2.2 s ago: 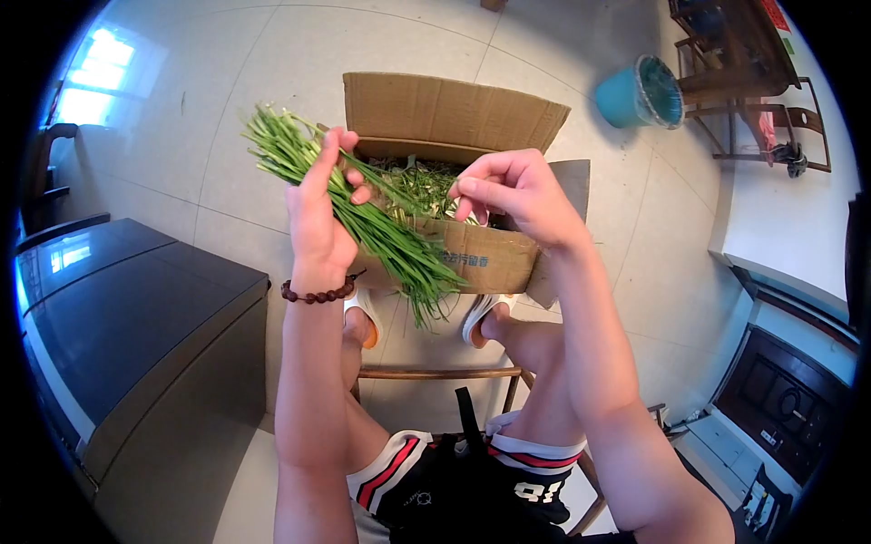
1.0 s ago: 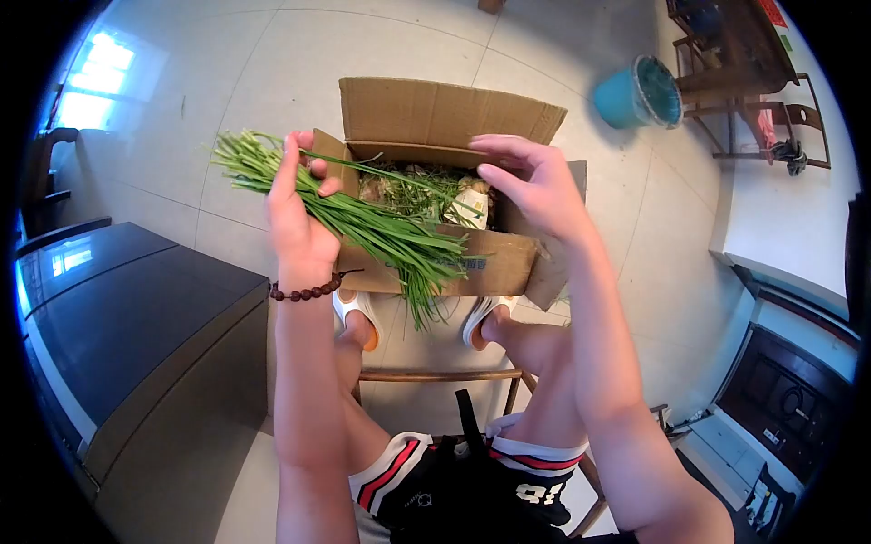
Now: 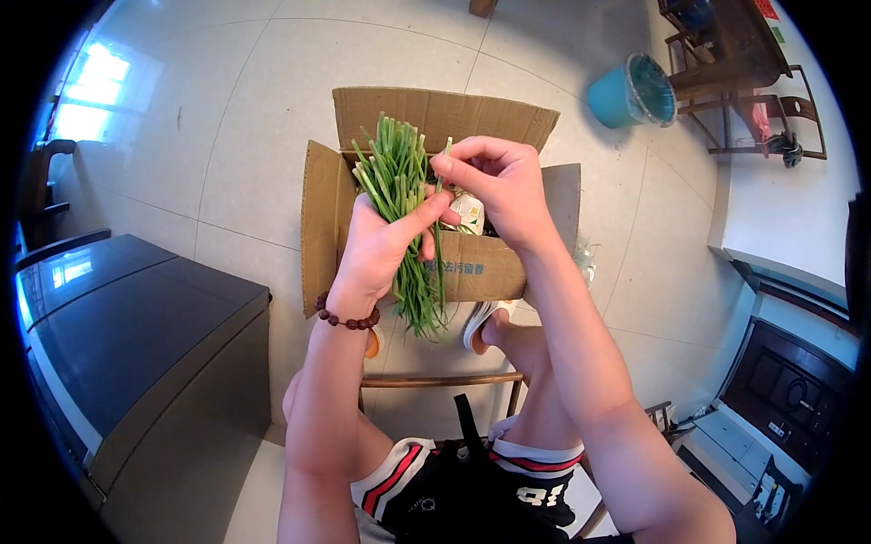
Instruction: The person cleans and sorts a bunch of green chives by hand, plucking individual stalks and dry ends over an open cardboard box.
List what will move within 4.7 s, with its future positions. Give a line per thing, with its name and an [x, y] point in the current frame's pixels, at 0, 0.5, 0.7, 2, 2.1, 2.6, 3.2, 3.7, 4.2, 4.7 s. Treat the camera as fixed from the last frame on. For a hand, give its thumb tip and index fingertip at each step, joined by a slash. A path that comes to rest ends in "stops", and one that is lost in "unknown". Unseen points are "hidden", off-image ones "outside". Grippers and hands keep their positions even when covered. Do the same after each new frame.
bunch of green chives: [404, 218] [314, 232] [314, 239] [393, 231] [390, 232] [396, 219] [397, 219] [390, 219] [404, 219] [396, 220]
single chive stalk: [438, 224] [458, 234] [412, 271] hidden hidden hidden hidden hidden hidden hidden
single chive stalk: hidden hidden hidden [500, 149] [527, 141] [494, 182] [448, 205] [446, 195] [447, 200] [431, 210]
left hand: [441, 194]/[442, 185] [321, 171]/[326, 175] [331, 184]/[336, 186] [425, 199]/[417, 199] [415, 196]/[411, 199] [430, 185]/[431, 182] [434, 191]/[429, 178] [420, 180]/[420, 173] [440, 190]/[435, 180] [429, 179]/[425, 177]
right hand: [440, 162]/[437, 162] [455, 187]/[459, 197] [409, 235]/[420, 240] [601, 106]/[587, 102] [646, 112]/[634, 105] [537, 120]/[529, 123] [452, 155]/[449, 153] [451, 171]/[445, 163] [451, 175]/[443, 169] [443, 196]/[432, 173]

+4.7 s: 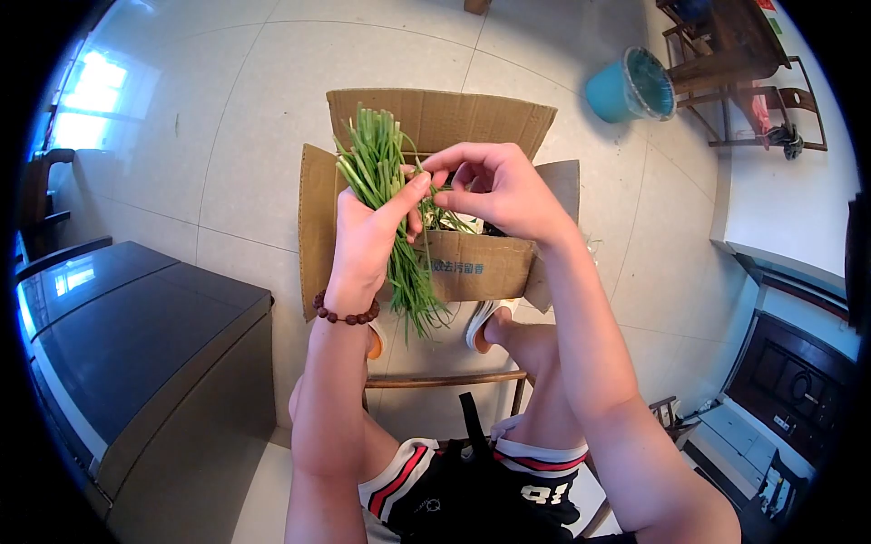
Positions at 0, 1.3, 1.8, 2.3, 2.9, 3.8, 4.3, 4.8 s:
bunch of green chives: [392, 222] [371, 220] [366, 219] [393, 223] [396, 222] [297, 238] [318, 236] [399, 227]
single chive stalk: [427, 211] [408, 196] [403, 202] [442, 200] [442, 193] [404, 272] hidden hidden
left hand: [425, 180]/[420, 178] [383, 162]/[384, 163] [380, 163]/[381, 159] [421, 178]/[421, 174] [427, 179]/[426, 175] [309, 187]/[315, 184] [340, 192]/[344, 191] [428, 189]/[427, 186]
right hand: [439, 197]/[428, 174] [466, 168]/[462, 157] [521, 140]/[522, 135] [439, 166]/[435, 164] [454, 150]/[451, 152] [397, 238]/[401, 236] [425, 222]/[419, 219] [446, 183]/[439, 181]

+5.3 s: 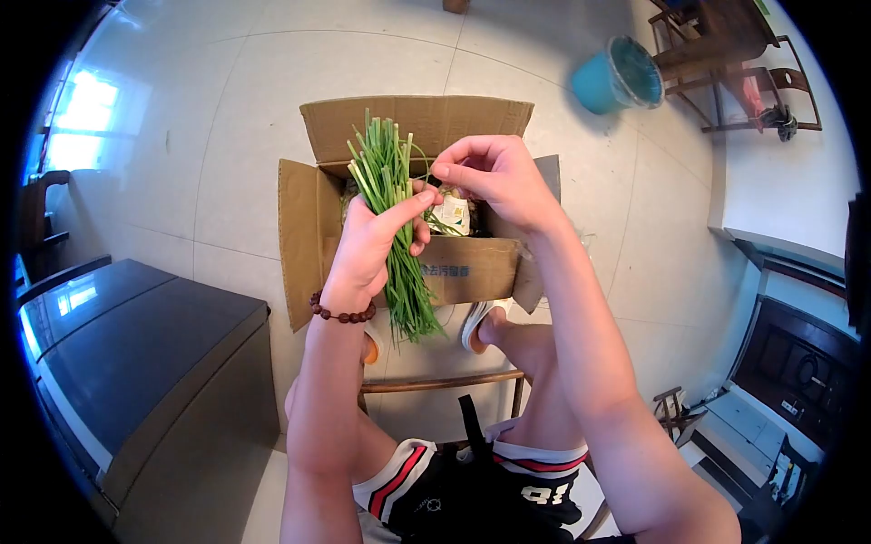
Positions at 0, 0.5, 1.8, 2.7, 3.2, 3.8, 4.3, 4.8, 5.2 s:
bunch of green chives: [396, 228] [403, 231] [376, 230] [332, 227] stops
single chive stalk: hidden [425, 169] [418, 210] [357, 205] [357, 194] [346, 208] stops
left hand: [427, 194]/[428, 190] [439, 208]/[436, 204] [403, 193]/[402, 184] [312, 166]/[314, 166] [310, 166]/[310, 165] [273, 170]/[282, 165] stops
right hand: [440, 174]/[435, 172] [434, 145]/[432, 138] [412, 149]/[409, 150] [401, 242]/[401, 239] [411, 214]/[422, 218] [428, 191]/[423, 183] [417, 217]/[412, 215] [402, 213]/[403, 214] [397, 211]/[404, 219]

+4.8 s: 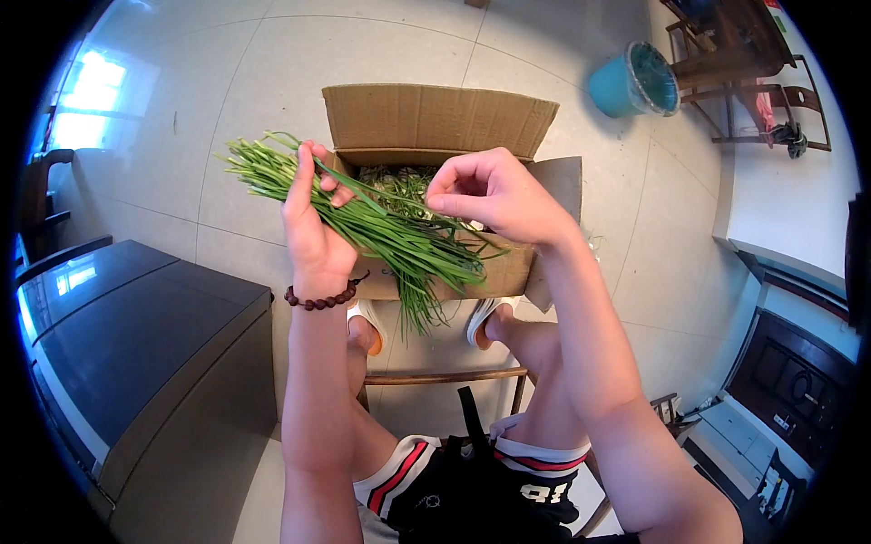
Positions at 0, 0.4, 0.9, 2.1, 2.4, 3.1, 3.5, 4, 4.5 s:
bunch of green chives: [351, 215] [350, 215] [335, 218] [369, 216] [392, 219] [393, 217] [388, 218] [383, 220] [364, 215]
single chive stalk: [374, 196] [376, 194] [372, 178] [400, 194] [429, 208] [428, 210] [434, 177] [429, 185] [426, 213]
left hand: [303, 151]/[311, 145] [301, 150]/[310, 146] [267, 155]/[276, 148] [377, 157]/[375, 156] [424, 179]/[422, 180] [424, 186]/[427, 177] [418, 183]/[419, 175] [419, 187]/[415, 174] [389, 168]/[383, 153]
right hand: [434, 205]/[433, 206] [430, 203]/[435, 212] [465, 178]/[463, 184] [455, 154]/[448, 140] [432, 157]/[425, 156] [423, 156]/[423, 158] [443, 139]/[431, 140] [434, 146]/[422, 150] [418, 168]/[412, 175]

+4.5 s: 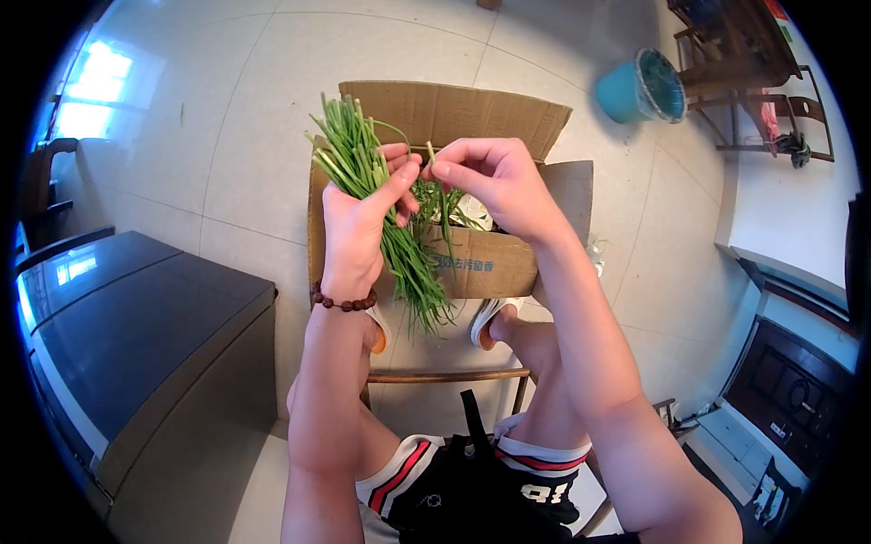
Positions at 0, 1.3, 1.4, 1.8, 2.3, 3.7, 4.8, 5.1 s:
bunch of green chives: [382, 211] [379, 209] [377, 209] [378, 212] [328, 223] [423, 226] [390, 212] [380, 215]
single chive stalk: [445, 211] [448, 239] [448, 239] [445, 242] [417, 254] hidden hidden hidden
single chive stalk: hidden hidden hidden hidden hidden [466, 142] [439, 199] [433, 192]
left hand: [411, 165]/[403, 150] [409, 169]/[399, 159] [403, 164]/[397, 155] [407, 167]/[396, 156] [347, 172]/[341, 165] [453, 200]/[449, 194] [414, 164]/[416, 158] [401, 159]/[406, 154]
right hand: [439, 166]/[432, 172] [425, 187]/[423, 201] [424, 189]/[422, 201] [423, 190]/[420, 201] [410, 221]/[422, 225] [497, 125]/[495, 127] [444, 162]/[450, 167] [440, 181]/[436, 180]

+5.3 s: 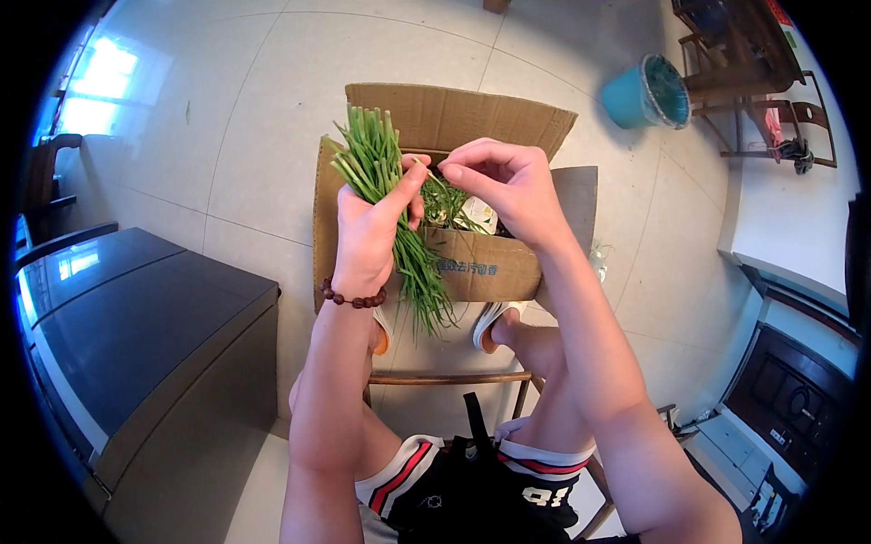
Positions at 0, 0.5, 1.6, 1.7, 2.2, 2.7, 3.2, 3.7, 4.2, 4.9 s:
bunch of green chives: [393, 218] [404, 221] [413, 220] [412, 220] [410, 220] [410, 221] [417, 226] [417, 228] [404, 223] [402, 222]
single chive stalk: [446, 194] [454, 202] [453, 204] [454, 207] [450, 213] [449, 208] [459, 200] [458, 198] [451, 224] [439, 197]
left hand: [417, 168]/[422, 163] [435, 174]/[437, 167] [442, 188]/[443, 180] [443, 188]/[442, 180] [442, 186]/[442, 184] [444, 189]/[442, 189] [453, 202]/[450, 198] [458, 207]/[451, 194] [440, 186]/[435, 182] [428, 181]/[431, 181]
right hand: [450, 171]/[448, 166] [450, 162]/[450, 161] [456, 171]/[449, 167] [459, 164]/[451, 166] [456, 157]/[438, 170] [469, 140]/[458, 155] [455, 155]/[448, 160] [459, 143]/[455, 150] [457, 148]/[454, 155] [452, 177]/[446, 174]

